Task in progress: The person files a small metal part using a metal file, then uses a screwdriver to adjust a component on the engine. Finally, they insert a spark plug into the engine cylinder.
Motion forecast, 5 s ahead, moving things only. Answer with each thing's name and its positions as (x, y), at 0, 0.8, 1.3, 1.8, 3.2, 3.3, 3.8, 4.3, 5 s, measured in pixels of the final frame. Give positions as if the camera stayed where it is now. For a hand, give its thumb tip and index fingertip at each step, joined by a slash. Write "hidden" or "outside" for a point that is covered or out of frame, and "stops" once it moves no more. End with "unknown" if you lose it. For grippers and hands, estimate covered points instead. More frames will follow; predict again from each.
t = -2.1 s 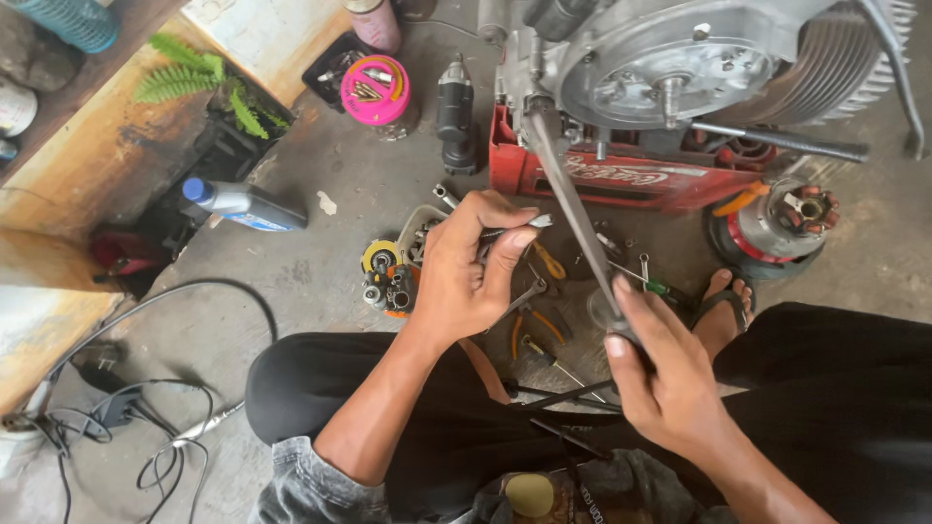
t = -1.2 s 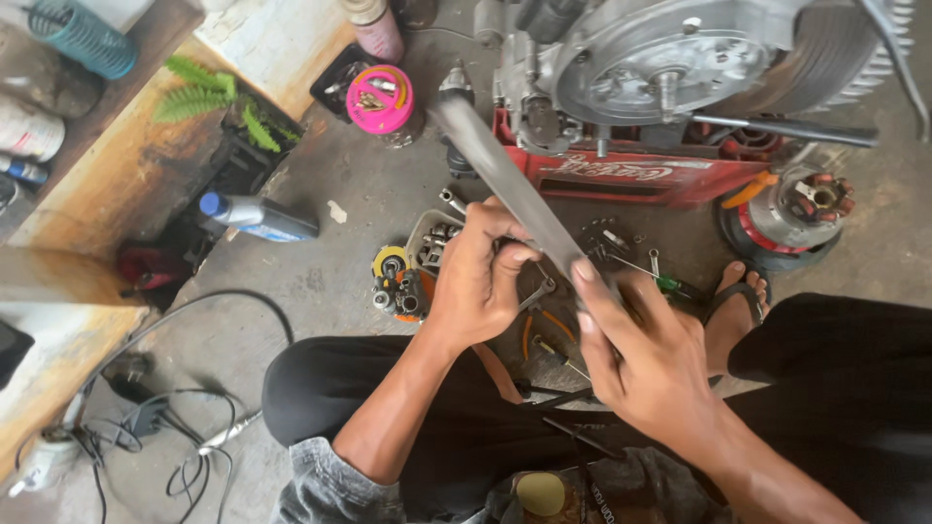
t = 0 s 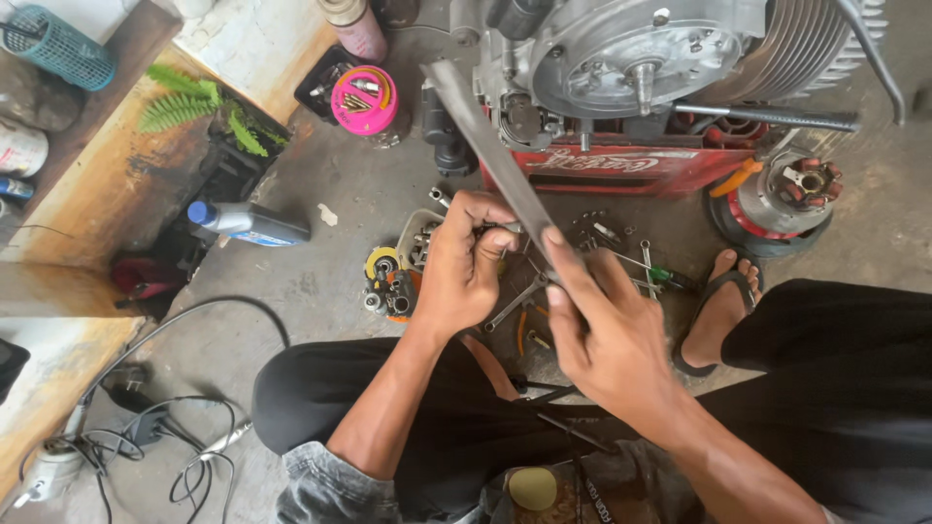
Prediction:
flat metal file: (501, 169) (528, 168) (553, 209) (531, 216) (554, 215) (537, 240) (526, 215) (535, 192) (527, 193)
small metal part: (513, 227) (538, 243) (529, 232) (533, 241) (545, 254) (546, 256) (548, 264) (561, 265) (558, 266)
left hand: (504, 229)/(505, 223) (529, 240)/(537, 238) (515, 231)/(527, 231) (522, 237)/(529, 239) (525, 249)/(538, 252) (525, 244)/(528, 254) (537, 249)/(544, 257) (540, 260)/(555, 260) (543, 254)/(552, 260)
right hand: (558, 294)/(552, 232) (588, 286)/(571, 232) (605, 316)/(601, 267) (586, 318)/(581, 267) (607, 324)/(607, 279) (597, 340)/(592, 294) (595, 316)/(582, 272) (602, 309)/(597, 261) (588, 306)/(585, 256)

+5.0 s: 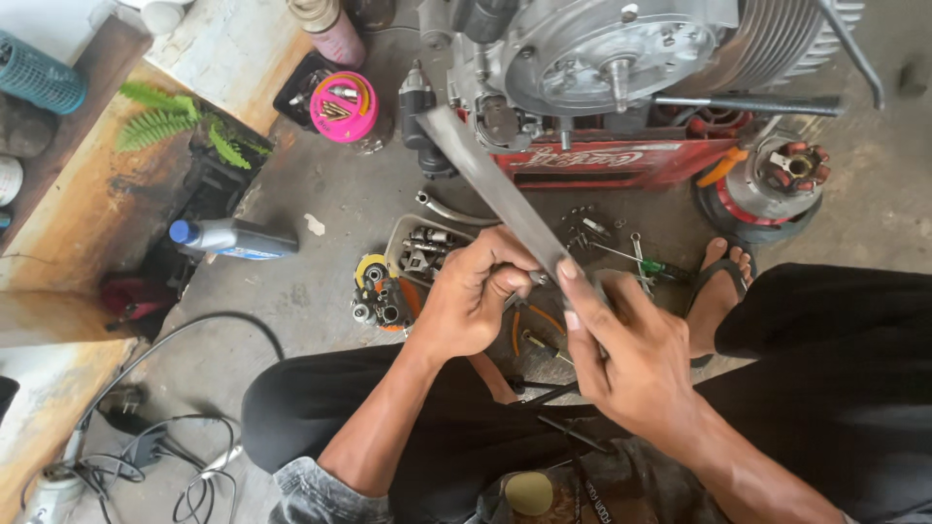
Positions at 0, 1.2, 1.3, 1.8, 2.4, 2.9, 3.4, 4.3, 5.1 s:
flat metal file: (504, 201) (497, 202) (527, 217) (538, 247) (497, 213) (517, 199) (529, 229) (520, 243) (534, 241)
small metal part: (537, 277) (537, 272) (532, 265) (518, 258) (531, 275) (531, 260) (509, 254) (504, 255) (516, 251)
left hand: (521, 266)/(531, 271) (524, 265)/(532, 265) (510, 263)/(532, 257) (502, 253)/(515, 254) (518, 263)/(527, 267) (515, 258)/(528, 254) (489, 252)/(505, 251) (497, 249)/(504, 253) (501, 247)/(507, 245)
right hand: (573, 313)/(566, 264) (575, 314)/(561, 262) (597, 324)/(587, 277) (600, 349)/(595, 304) (572, 322)/(556, 269) (583, 323)/(577, 263) (594, 340)/(587, 288) (588, 348)/(577, 301) (601, 343)/(591, 296)

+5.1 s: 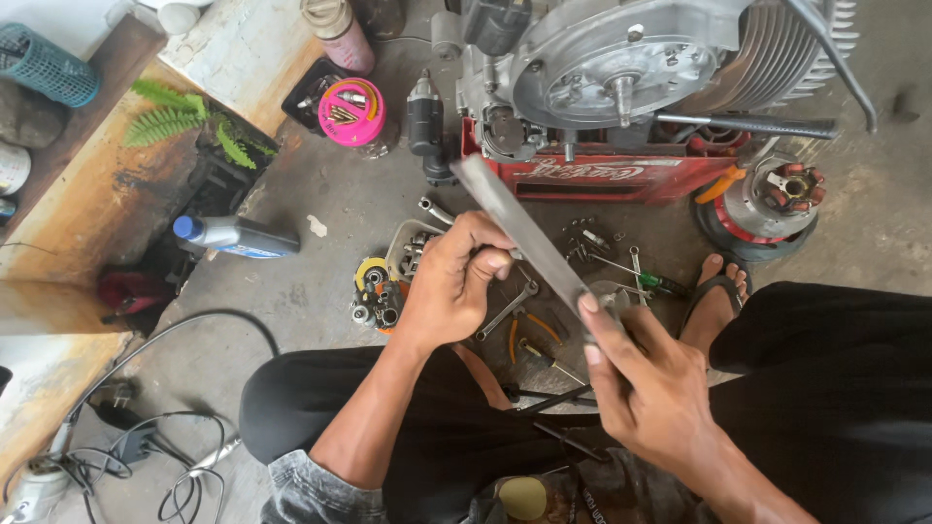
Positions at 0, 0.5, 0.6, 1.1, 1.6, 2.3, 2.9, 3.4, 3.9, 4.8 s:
flat metal file: (533, 245) (524, 238) (511, 208) (507, 216) (540, 236) (502, 195) (542, 238) (531, 245) (506, 219) (519, 177)
small metal part: (515, 253) (521, 259) (544, 273) (533, 273) (525, 261) (541, 267) (523, 253) (520, 255) (525, 250) (534, 241)
left hand: (502, 248)/(507, 247) (512, 250)/(518, 254) (528, 264)/(538, 269) (515, 267)/(528, 265) (506, 259)/(522, 256) (527, 260)/(537, 262) (511, 255)/(525, 253) (513, 248)/(523, 255) (502, 234)/(512, 240) (523, 242)/(527, 245)
right hand: (596, 347)/(587, 299) (589, 337)/(576, 291) (583, 318)/(569, 267) (583, 326)/(569, 276) (603, 339)/(597, 296) (577, 312)/(568, 259) (600, 343)/(588, 292) (587, 339)/(579, 295) (577, 322)/(558, 273) (567, 307)/(561, 240)

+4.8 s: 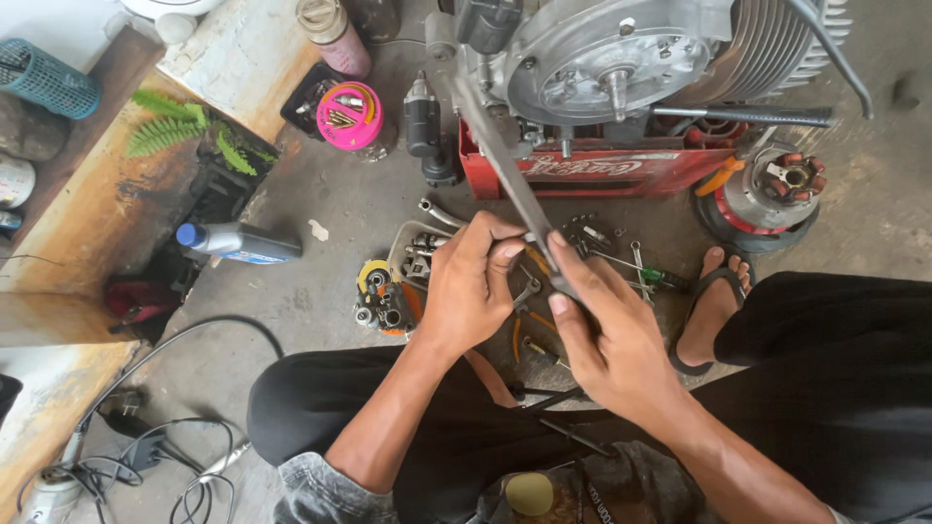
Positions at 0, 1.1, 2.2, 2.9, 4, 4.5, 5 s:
flat metal file: (510, 175) (527, 213) (559, 223) (526, 237) (535, 215) (539, 237) (522, 234)
small metal part: (527, 237) (517, 221) (515, 242) (516, 249) (512, 246) (521, 252) (524, 259)
left hand: (515, 239)/(521, 241) (502, 227)/(508, 229) (495, 243)/(518, 239) (503, 243)/(514, 256) (493, 237)/(513, 244) (504, 242)/(520, 253) (510, 247)/(524, 260)
right hand: (561, 301)/(553, 236) (565, 330)/(562, 269) (591, 353)/(598, 292) (579, 344)/(574, 294) (590, 329)/(587, 276) (592, 348)/(593, 294) (587, 339)/(574, 290)

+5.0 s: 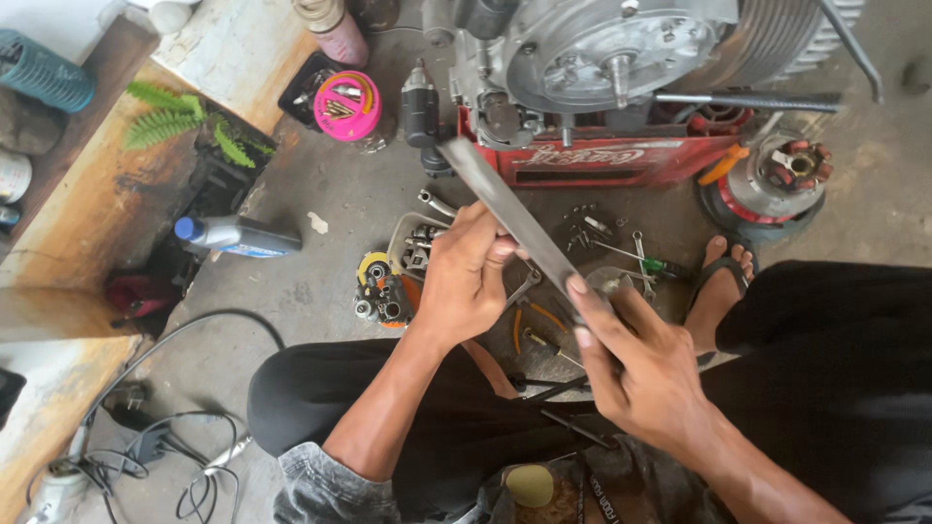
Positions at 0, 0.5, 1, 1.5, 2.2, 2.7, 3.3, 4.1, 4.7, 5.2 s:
flat metal file: (520, 224) (505, 194) (518, 188) (547, 212) (527, 175) (535, 191) (538, 214) (543, 213) (522, 169) (537, 163)
small metal part: (521, 250) (535, 257) (535, 250) (521, 246) (543, 248) (533, 235) (528, 233) (531, 231) (542, 238) (552, 237)
left hand: (507, 237)/(521, 251) (518, 242)/(531, 262) (519, 235)/(536, 247) (504, 232)/(519, 248) (513, 241)/(535, 248) (516, 230)/(524, 233) (510, 225)/(517, 231) (513, 217)/(537, 234) (524, 230)/(527, 244) (532, 233)/(539, 242)
right hand: (586, 330)/(573, 281) (578, 307)/(565, 251) (588, 307)/(581, 250) (607, 325)/(599, 273) (585, 301)/(580, 237) (589, 314)/(588, 253) (589, 324)/(586, 269) (606, 319)/(588, 267) (580, 289)/(575, 227) (591, 289)/(587, 227)

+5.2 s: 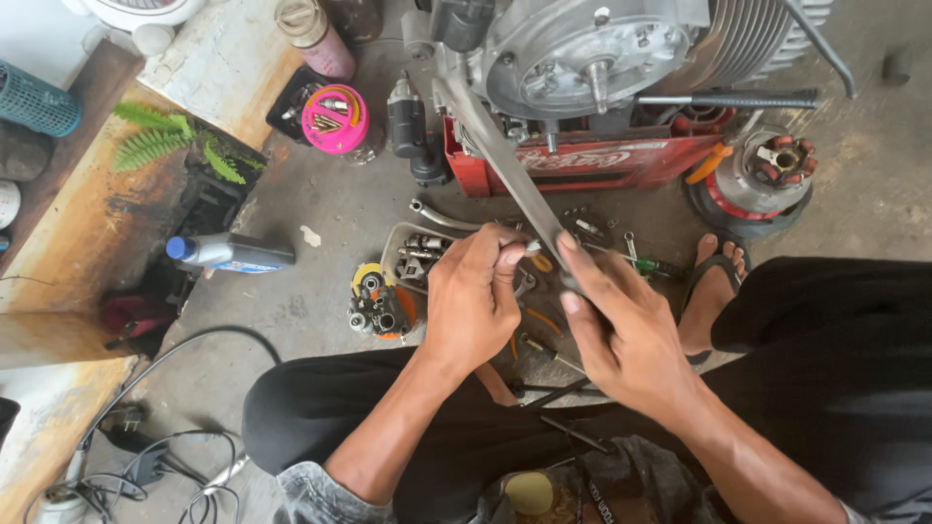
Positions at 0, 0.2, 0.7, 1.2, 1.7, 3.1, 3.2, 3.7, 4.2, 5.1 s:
flat metal file: (513, 176) (529, 229) (511, 208) (499, 179) (515, 185) (529, 220) (517, 193) (511, 178) (524, 181) (538, 203)
small metal part: (532, 247) (517, 241) (517, 243) (519, 238) (522, 238) (518, 234) (526, 239) (527, 241) (521, 236) (520, 236)
left hand: (511, 245)/(519, 253) (500, 239)/(506, 241) (500, 242)/(503, 250) (503, 242)/(504, 246) (515, 242)/(512, 246) (502, 238)/(504, 243) (511, 244)/(512, 247) (524, 245)/(517, 245) (505, 238)/(509, 240) (517, 242)/(512, 235)
right hand: (572, 298)/(564, 237) (581, 334)/(574, 278) (569, 318)/(559, 260) (560, 300)/(553, 239) (578, 306)/(557, 246) (569, 333)/(568, 276) (563, 309)/(558, 249) (562, 297)/(549, 233) (571, 309)/(568, 247) (584, 322)/(574, 260)

